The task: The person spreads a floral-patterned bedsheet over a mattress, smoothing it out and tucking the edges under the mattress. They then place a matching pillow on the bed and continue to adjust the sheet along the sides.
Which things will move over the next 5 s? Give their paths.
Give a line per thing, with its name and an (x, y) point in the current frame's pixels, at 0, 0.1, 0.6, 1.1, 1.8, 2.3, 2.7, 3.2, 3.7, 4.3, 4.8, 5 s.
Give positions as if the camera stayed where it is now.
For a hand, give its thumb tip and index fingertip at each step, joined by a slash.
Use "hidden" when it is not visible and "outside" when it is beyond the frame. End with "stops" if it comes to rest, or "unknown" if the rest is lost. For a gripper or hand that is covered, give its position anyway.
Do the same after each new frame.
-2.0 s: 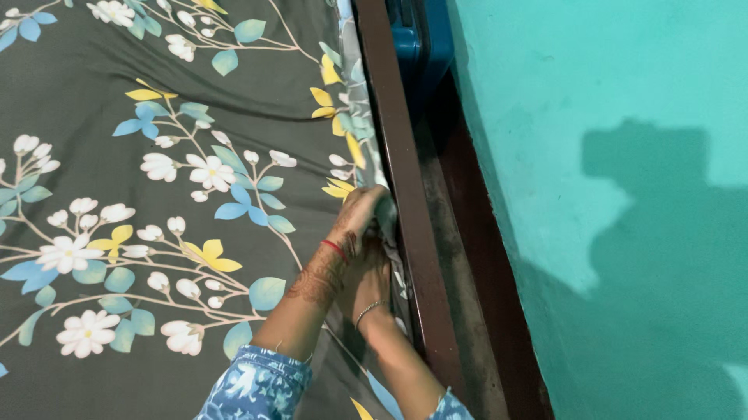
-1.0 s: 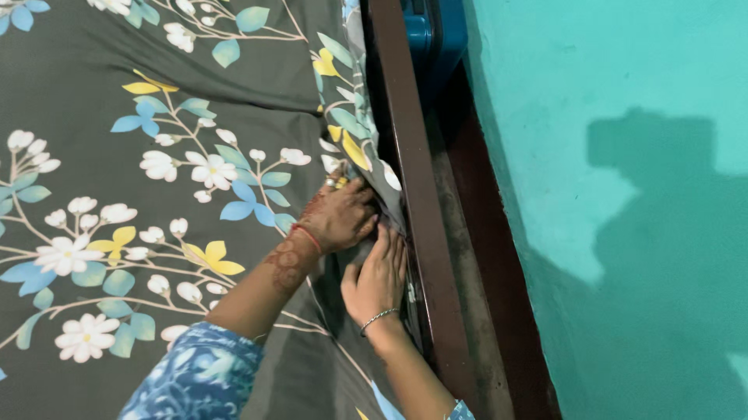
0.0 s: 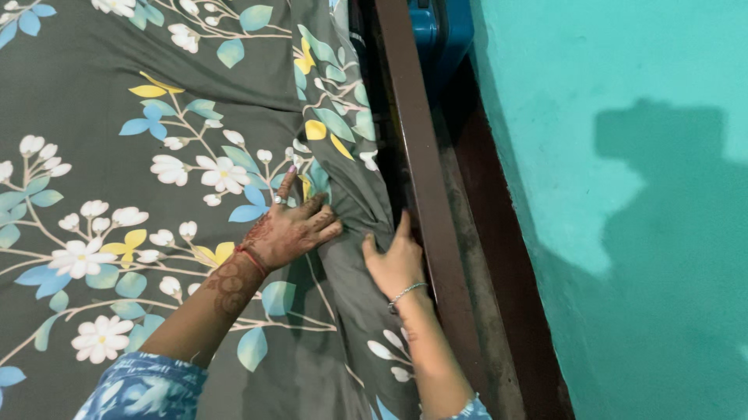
dark floral bedsheet: (205, 210) (206, 211) (207, 213) (196, 215) (176, 228) (166, 243) (122, 268) (42, 296) (31, 247) (26, 177) (65, 109) (83, 105)
left hand: (323, 230)/(335, 224) (317, 231)/(329, 226) (309, 233)/(323, 228) (311, 235)/(323, 230) (398, 303)/(392, 254) (404, 283)/(392, 233) (387, 333)/(377, 283) (175, 350)/(146, 317) (164, 297)/(157, 261) (155, 210)/(157, 175) (140, 141)/(125, 110) (146, 145)/(131, 115)
right hand: (372, 237)/(398, 217) (376, 243)/(388, 235) (377, 245)/(391, 205) (385, 244)/(384, 225) (372, 235)/(402, 214) (338, 262)/(371, 223) (329, 314)/(354, 268) (308, 342)/(341, 302) (245, 283)/(256, 240) (189, 219)/(184, 173) (264, 131)/(262, 114) (258, 109)/(258, 85)

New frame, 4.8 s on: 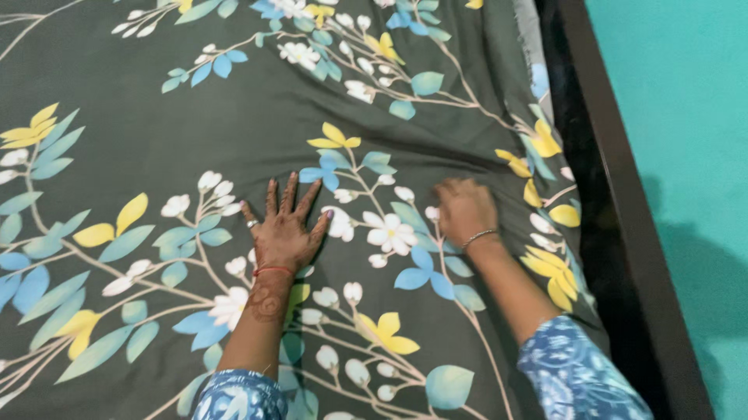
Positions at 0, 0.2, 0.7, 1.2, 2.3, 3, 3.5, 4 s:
dark floral bedsheet: (292, 187) (302, 185) (289, 186) (265, 172) (151, 289) stops
left hand: (331, 215)/(317, 180) (334, 220)/(321, 185) (325, 224)/(312, 192) (320, 351)/(294, 301) outside unknown
right hand: (442, 209)/(437, 189) (437, 184)/(439, 159) (443, 254)/(451, 208) (529, 306)/(561, 261) outside unknown

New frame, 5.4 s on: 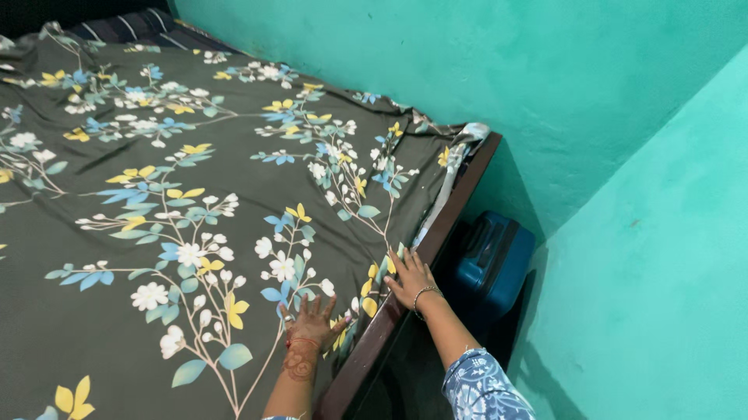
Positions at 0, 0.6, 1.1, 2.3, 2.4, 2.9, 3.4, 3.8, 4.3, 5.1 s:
dark floral bedsheet: (205, 222) (205, 222) (266, 206) (300, 219) (301, 220) (297, 226) (290, 235) (288, 236) (281, 244) (283, 242)
left hand: (349, 320)/(335, 295) (360, 296)/(354, 275) (361, 258)/(359, 257) (404, 217)/(402, 221) (404, 217)/(402, 220) (403, 244)/(395, 230) (398, 249)/(394, 255) (396, 252)/(394, 242) (383, 248)/(389, 249) (394, 268)/(392, 255)
right hand: (386, 280)/(391, 250) (389, 259)/(391, 240) (401, 233)/(411, 223) (418, 203)/(417, 198) (421, 202)/(421, 200) (408, 201)/(421, 193) (403, 223)/(418, 200) (410, 208)/(421, 196) (405, 223)/(424, 211) (414, 209)/(423, 190)

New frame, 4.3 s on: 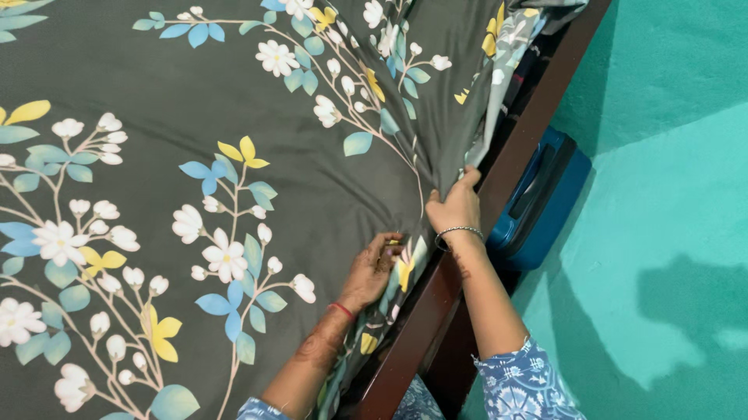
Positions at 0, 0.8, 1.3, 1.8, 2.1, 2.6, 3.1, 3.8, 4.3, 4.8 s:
dark floral bedsheet: (234, 187) (233, 185) (229, 184) (225, 180) (219, 165) (225, 137) (244, 110) (252, 104) (311, 78) (339, 61)
left hand: (393, 247)/(401, 242) (407, 250)/(405, 229) (407, 234)/(383, 213) (409, 238)/(387, 213) (398, 265)/(392, 222) (408, 268)/(419, 233) (403, 266)/(402, 220) (413, 160)/(407, 130) (430, 111)/(423, 99) (450, 88)/(449, 87)
right hand: (433, 192)/(469, 168) (457, 190)/(482, 155) (433, 178)/(410, 191) (454, 134)/(430, 141) (444, 130)/(441, 141) (421, 153)/(432, 132) (433, 136)/(453, 99) (435, 140)/(450, 97) (444, 136)/(463, 95) (484, 83)/(490, 84)

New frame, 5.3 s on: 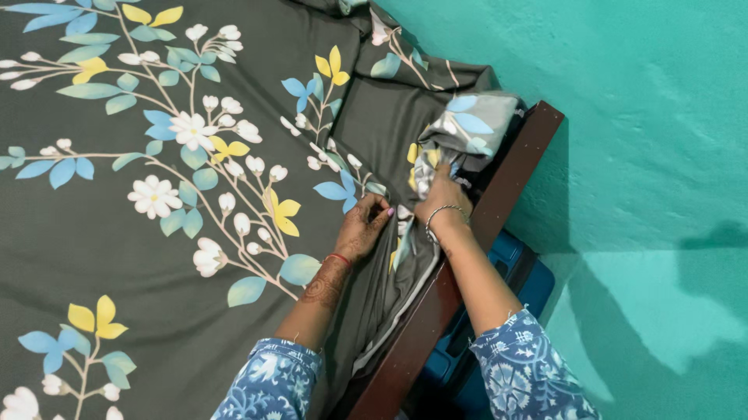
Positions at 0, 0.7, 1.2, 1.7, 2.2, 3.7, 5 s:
dark floral bedsheet: (216, 204) (228, 207) (230, 205) (236, 209) (245, 217) (217, 155) (236, 89)
left hand: (391, 213)/(385, 210) (447, 234)/(452, 228) (423, 225)/(431, 204) (428, 219)/(418, 197) (413, 214)/(393, 196) (427, 243)/(428, 195) (422, 163)/(415, 162)
right hand: (422, 207)/(444, 173) (462, 167)/(479, 124) (445, 171)/(450, 141) (429, 181)/(437, 167) (435, 252)/(441, 233) (467, 152)/(478, 151) (482, 120)/(489, 122)

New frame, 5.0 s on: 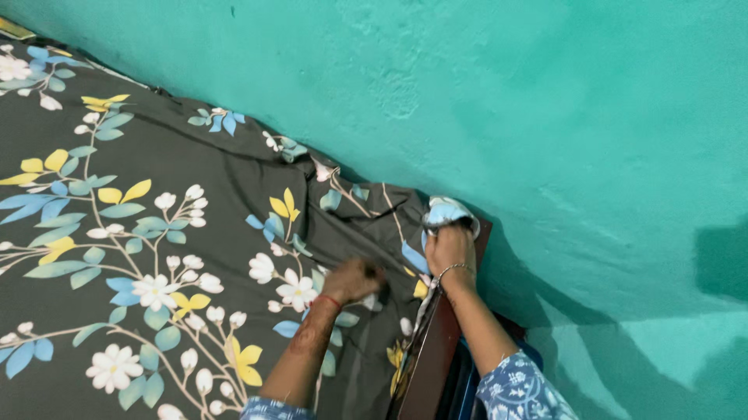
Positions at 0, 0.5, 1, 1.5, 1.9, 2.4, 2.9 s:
dark floral bedsheet: (199, 257) (235, 239) (247, 229) (243, 225) (231, 239) (203, 258) (180, 299)
left hand: (386, 279)/(380, 275) (392, 211)/(391, 188) (400, 211)/(381, 189) (419, 239)/(402, 224) (409, 236)/(388, 230) (361, 233)/(341, 234) (388, 267)/(364, 258)
right hand: (430, 229)/(436, 228) (430, 220)/(434, 223) (438, 205)/(446, 199) (450, 207)/(440, 228) (440, 207)/(429, 228) (407, 230)/(417, 222) (411, 248)/(412, 238)

